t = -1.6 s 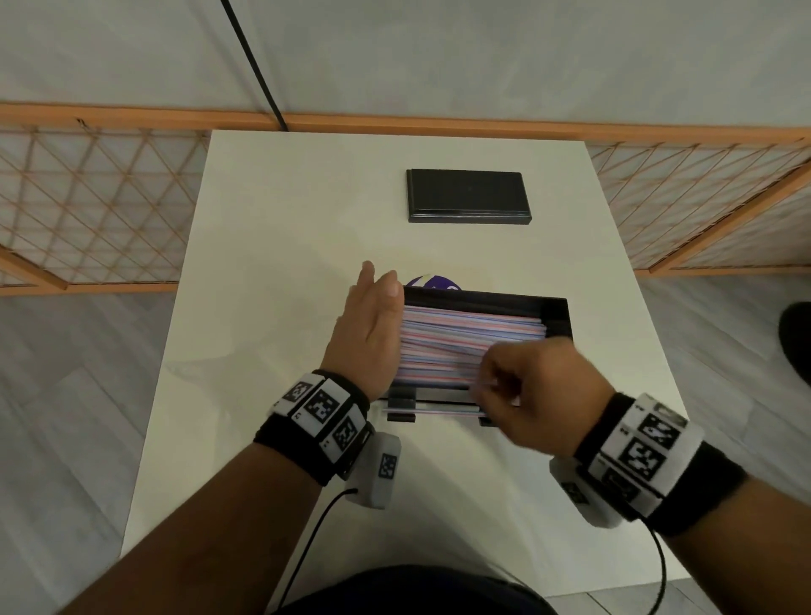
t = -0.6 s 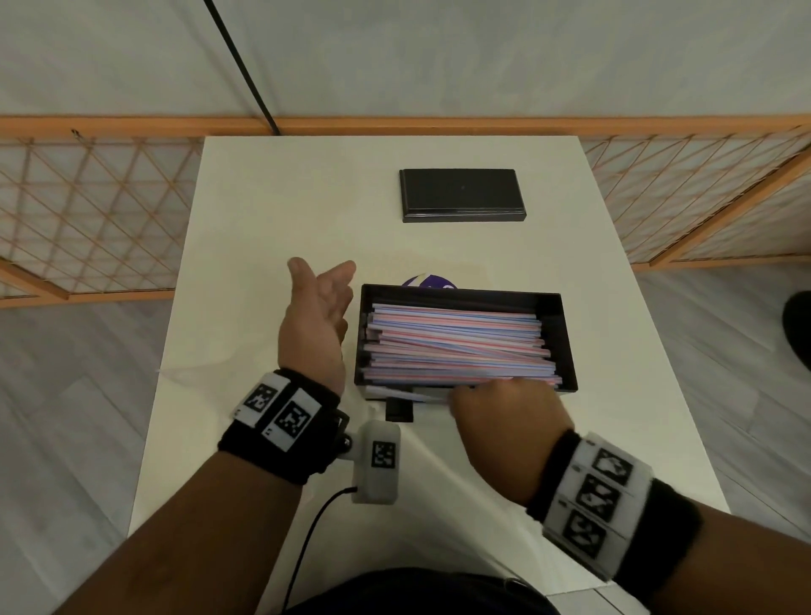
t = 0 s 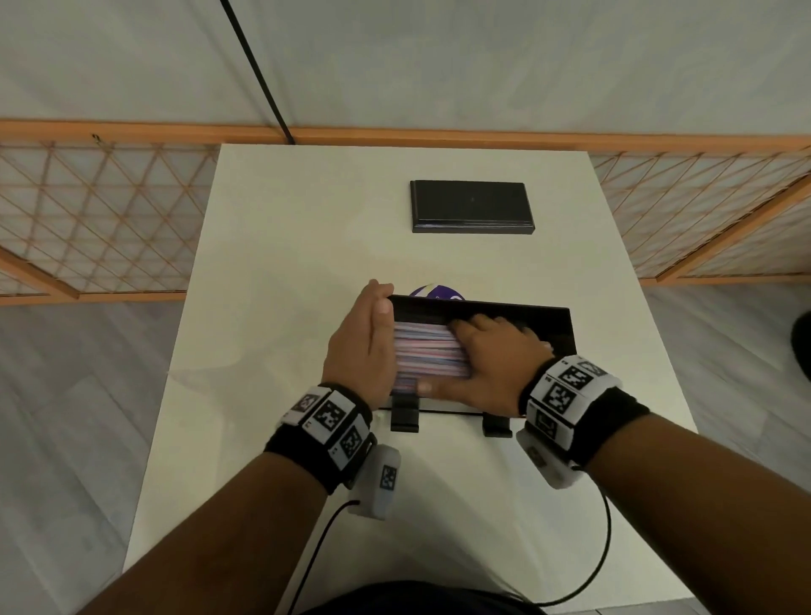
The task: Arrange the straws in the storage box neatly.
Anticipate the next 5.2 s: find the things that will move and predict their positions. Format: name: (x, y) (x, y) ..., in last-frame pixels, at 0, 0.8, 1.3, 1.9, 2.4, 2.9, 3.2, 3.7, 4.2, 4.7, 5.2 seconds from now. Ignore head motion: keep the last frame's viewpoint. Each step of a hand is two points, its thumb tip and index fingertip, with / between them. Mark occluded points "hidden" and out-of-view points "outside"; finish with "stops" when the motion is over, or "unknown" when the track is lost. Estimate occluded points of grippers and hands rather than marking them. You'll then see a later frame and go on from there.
black storage box: (474, 355) (466, 361) (466, 373) stops
bunch of pink and blue straws: (456, 355) (457, 363) (460, 371) (458, 378) (456, 376) stops
left hand: (384, 298)/(390, 285) (449, 431)/(442, 353) (450, 417)/(438, 362) (452, 423)/(441, 361) (452, 426)/(439, 364) (449, 428)/(443, 386) (448, 430)/(442, 390) (449, 429)/(441, 397) (438, 425)/(439, 384) (442, 422)/(437, 379) (446, 427)/(443, 382)
right hand: (414, 388)/(447, 336) (439, 428)/(453, 355) (446, 431)/(457, 370) (448, 437)/(456, 379) (448, 438)/(460, 384) (456, 440)/(468, 403) (455, 436)/(468, 405) (455, 438)/(459, 395) (459, 436)/(470, 406) (459, 435)/(468, 408) (459, 434)/(460, 392)

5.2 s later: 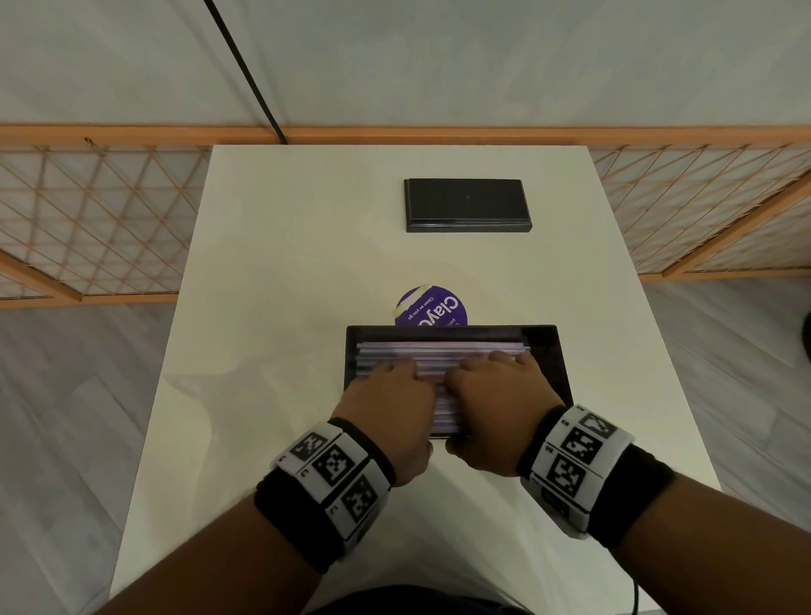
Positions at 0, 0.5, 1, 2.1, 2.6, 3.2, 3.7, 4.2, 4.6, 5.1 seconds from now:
left hand: (435, 435)/(433, 387) (434, 436)/(428, 398) (436, 437)/(432, 391) (433, 441)/(434, 406) (434, 446)/(431, 409) (446, 439)/(433, 400) (445, 459)/(426, 426) (437, 458)/(419, 425) (448, 464)/(425, 428) (438, 457)/(426, 429)
right hand: (448, 442)/(450, 398) (453, 439)/(465, 420) (454, 440)/(457, 410) (458, 439)/(467, 414) (465, 438)/(468, 421) (469, 439)/(473, 426) (462, 457)/(477, 427) (462, 446)/(478, 423) (460, 442)/(475, 422) (480, 438)/(485, 443)

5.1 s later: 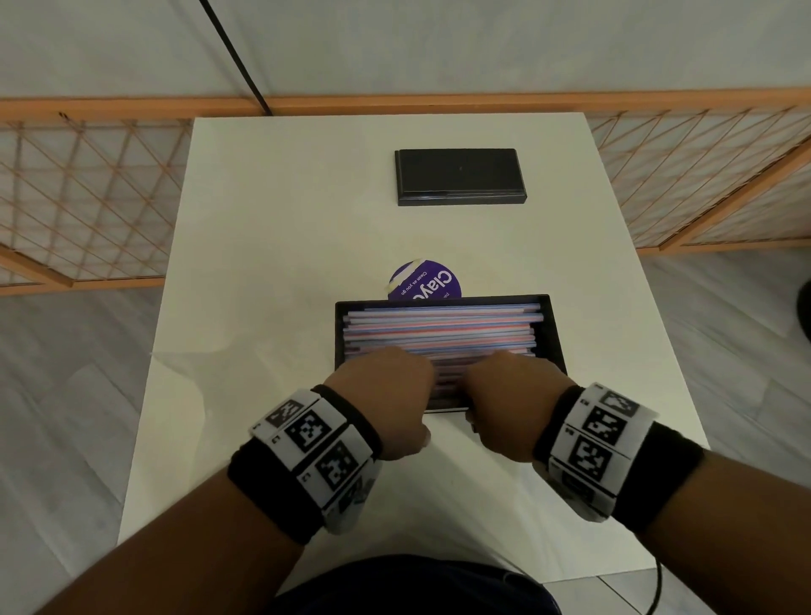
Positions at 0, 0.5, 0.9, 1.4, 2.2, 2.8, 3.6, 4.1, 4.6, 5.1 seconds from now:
black storage box: (449, 354) (449, 354) (449, 354) (455, 348) (448, 347) (446, 347) (428, 295) (428, 310) stops
bunch of pink and blue straws: (444, 347) (440, 345) (439, 344) (445, 348) (436, 348) (441, 347) (423, 290) (418, 308) stops
left hand: (431, 427)/(418, 400) (400, 408)/(400, 389) (408, 407)/(405, 389) (354, 287)/(378, 273) (313, 269)/(381, 277) (331, 275)/(370, 307) (312, 223)/(346, 261) (310, 219)/(325, 256) (323, 241)/(356, 283) (266, 248)/(338, 289)
right hand: (473, 408)/(478, 412) (489, 409)/(483, 411) (483, 405)/(479, 408) (398, 440)/(408, 341) (396, 423)/(412, 354) (534, 331)/(542, 353) (529, 262)/(539, 293) (511, 259)/(528, 264) (437, 274)/(445, 286) (444, 393)/(431, 374)

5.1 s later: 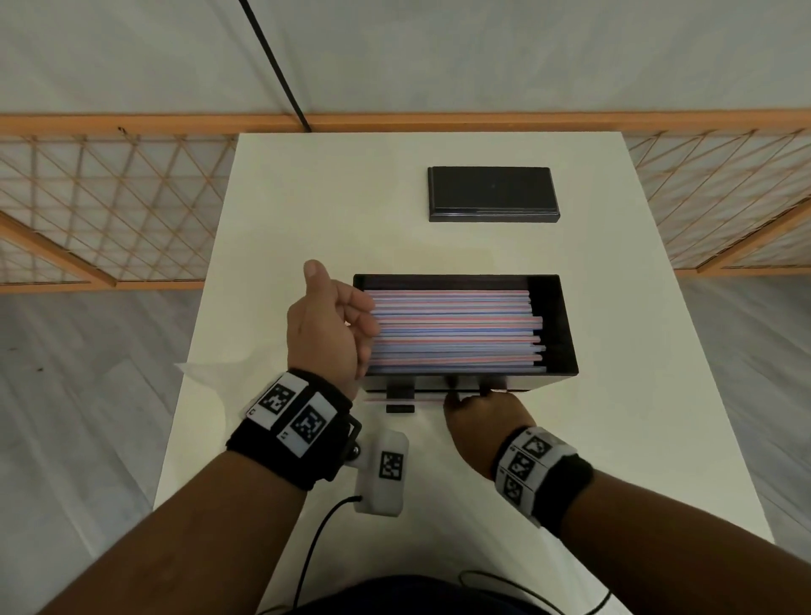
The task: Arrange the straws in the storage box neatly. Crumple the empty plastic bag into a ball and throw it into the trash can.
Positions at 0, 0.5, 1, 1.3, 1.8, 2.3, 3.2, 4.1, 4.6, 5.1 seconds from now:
bunch of pink and blue straws: (454, 331) (454, 331) (454, 331) (441, 326) (442, 327) (439, 329) (436, 328) (432, 330) stops
single pale striped straw: (437, 401) (448, 404) (440, 357) hidden hidden hidden hidden hidden hidden hidden
left hand: (305, 263)/(371, 305) (242, 230)/(320, 271) (293, 246)/(355, 292) (313, 246)/(368, 291) (318, 253)/(371, 299) (322, 255)/(372, 300) (328, 256)/(372, 301) (362, 249)/(403, 300) (363, 255)/(404, 304) (345, 244)/(390, 291)
right hand: (470, 413)/(457, 392) (512, 459)/(506, 446) (463, 354)/(479, 362) (436, 351)/(443, 356) (420, 380)/(428, 377) (442, 334)/(444, 346) (436, 324)/(445, 332) (443, 295)/(441, 310) (448, 283)/(445, 297) (440, 275)/(441, 295)

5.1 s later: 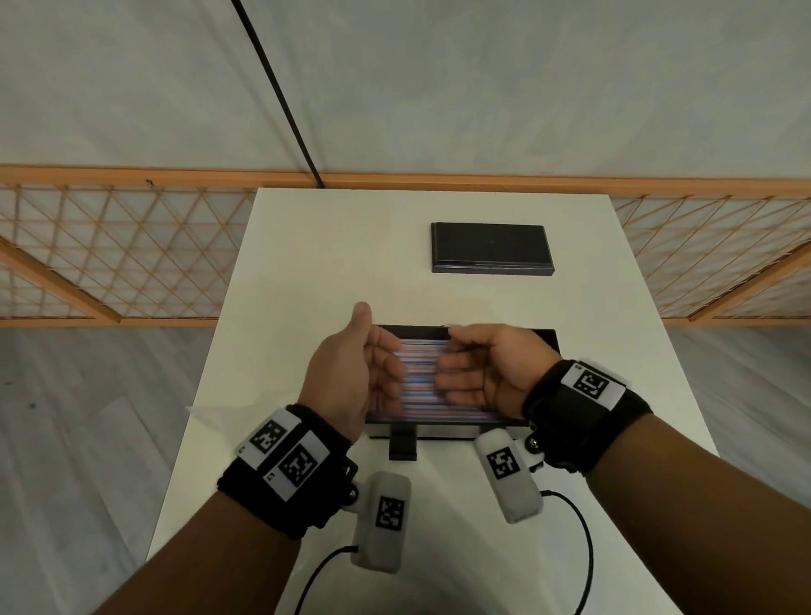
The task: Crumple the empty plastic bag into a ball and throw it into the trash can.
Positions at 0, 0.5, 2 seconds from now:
clear plastic bag: (228, 429) (228, 429) (338, 330)
left hand: (359, 300)/(399, 344) (323, 432)/(282, 371) (352, 307)/(340, 325)
right hand: (445, 329)/(445, 347) (506, 302)/(510, 326) (350, 373)/(373, 320)

